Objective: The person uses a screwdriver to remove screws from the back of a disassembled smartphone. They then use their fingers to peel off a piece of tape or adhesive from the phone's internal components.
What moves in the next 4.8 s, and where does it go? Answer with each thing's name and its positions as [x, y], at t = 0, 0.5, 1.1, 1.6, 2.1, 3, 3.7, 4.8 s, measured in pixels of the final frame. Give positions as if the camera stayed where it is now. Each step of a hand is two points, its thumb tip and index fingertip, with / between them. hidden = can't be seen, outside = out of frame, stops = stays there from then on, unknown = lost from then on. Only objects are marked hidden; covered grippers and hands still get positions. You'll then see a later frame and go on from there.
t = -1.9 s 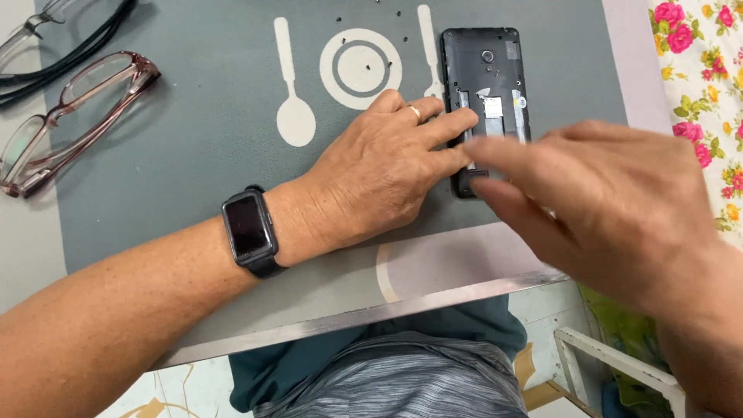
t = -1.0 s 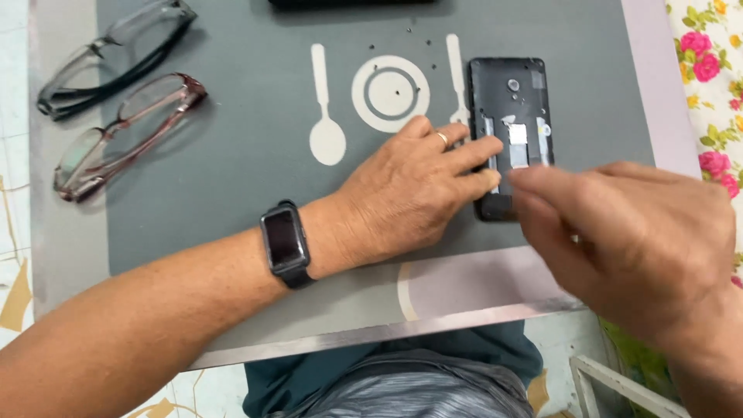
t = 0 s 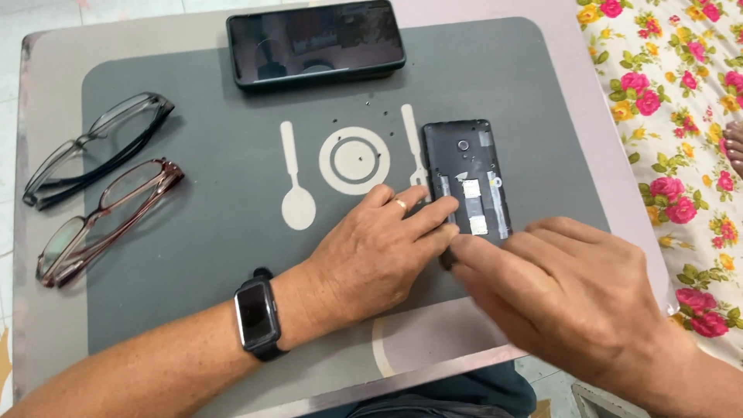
left hand: [416, 233]/[442, 230] [418, 234]/[455, 223] [413, 234]/[438, 236] [414, 237]/[449, 227] [424, 237]/[440, 230] [422, 237]/[438, 231] [425, 246]/[443, 227] [424, 240]/[448, 220]
right hand: [470, 258]/[460, 242] [501, 243]/[469, 229] [469, 250]/[444, 231] [488, 271]/[421, 248] [461, 263]/[446, 239] [492, 257]/[450, 250] [483, 271]/[429, 263] [496, 279]/[453, 270]

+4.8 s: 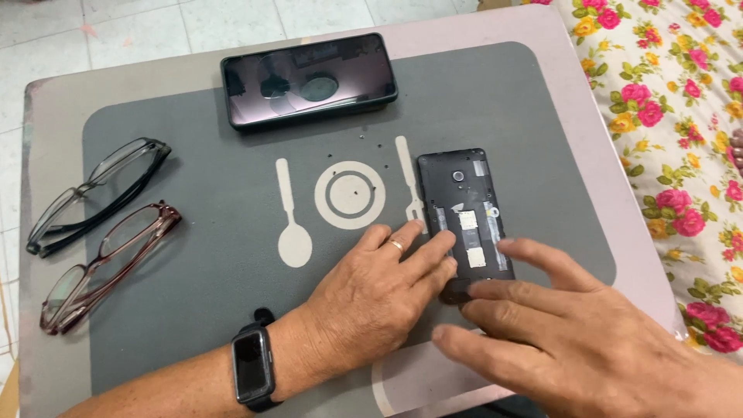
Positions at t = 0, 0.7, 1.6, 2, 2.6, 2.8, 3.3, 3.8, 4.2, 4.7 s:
left hand: [423, 279]/[446, 259] [446, 283]/[484, 267] [431, 279]/[446, 273] [426, 280]/[450, 267] [438, 284]/[449, 270] [431, 281]/[438, 278] [415, 278]/[436, 277] [410, 278]/[450, 260] [406, 272]/[447, 262] [416, 268]/[436, 271]
right hand: [494, 334]/[450, 323] [494, 337]/[472, 339] [508, 329]/[452, 321] [468, 295]/[458, 279] [481, 345]/[432, 328] [498, 341]/[434, 339] [455, 307]/[448, 306] [463, 311]/[442, 296] [484, 303]/[445, 297] [479, 327]/[433, 319]

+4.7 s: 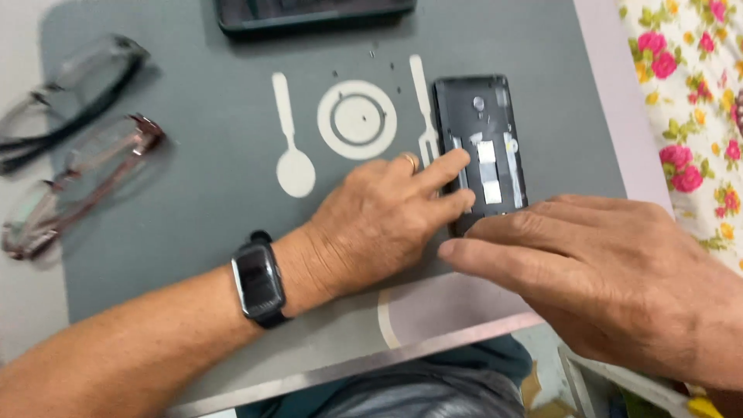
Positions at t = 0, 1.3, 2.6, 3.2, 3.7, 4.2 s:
left hand: [430, 199]/[452, 201] [418, 201]/[463, 176] [398, 225]/[456, 199] [427, 212]/[462, 188] [423, 210]/[464, 187] [410, 218]/[460, 188]
right hand: [504, 252]/[457, 241] [494, 257]/[445, 249] [525, 256]/[480, 235] [491, 230]/[476, 196] [515, 216]/[468, 217] [518, 266]/[465, 251]

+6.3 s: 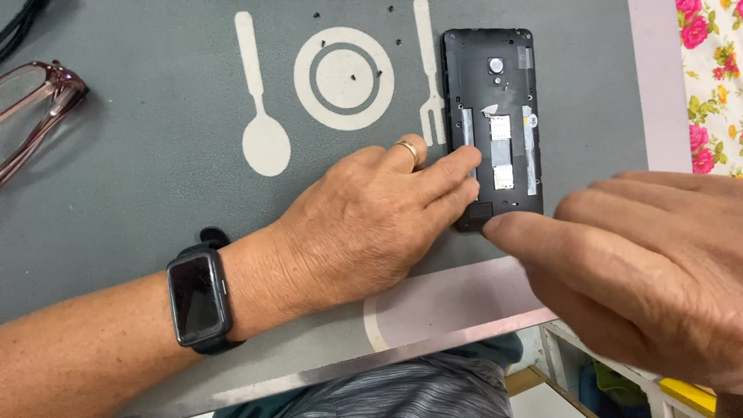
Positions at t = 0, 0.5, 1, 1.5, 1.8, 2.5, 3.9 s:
left hand: [420, 196]/[451, 191] [428, 196]/[453, 189] [434, 204]/[465, 190] [425, 218]/[464, 203] [431, 212]/[462, 204] [428, 209]/[465, 203] [432, 218]/[475, 197]

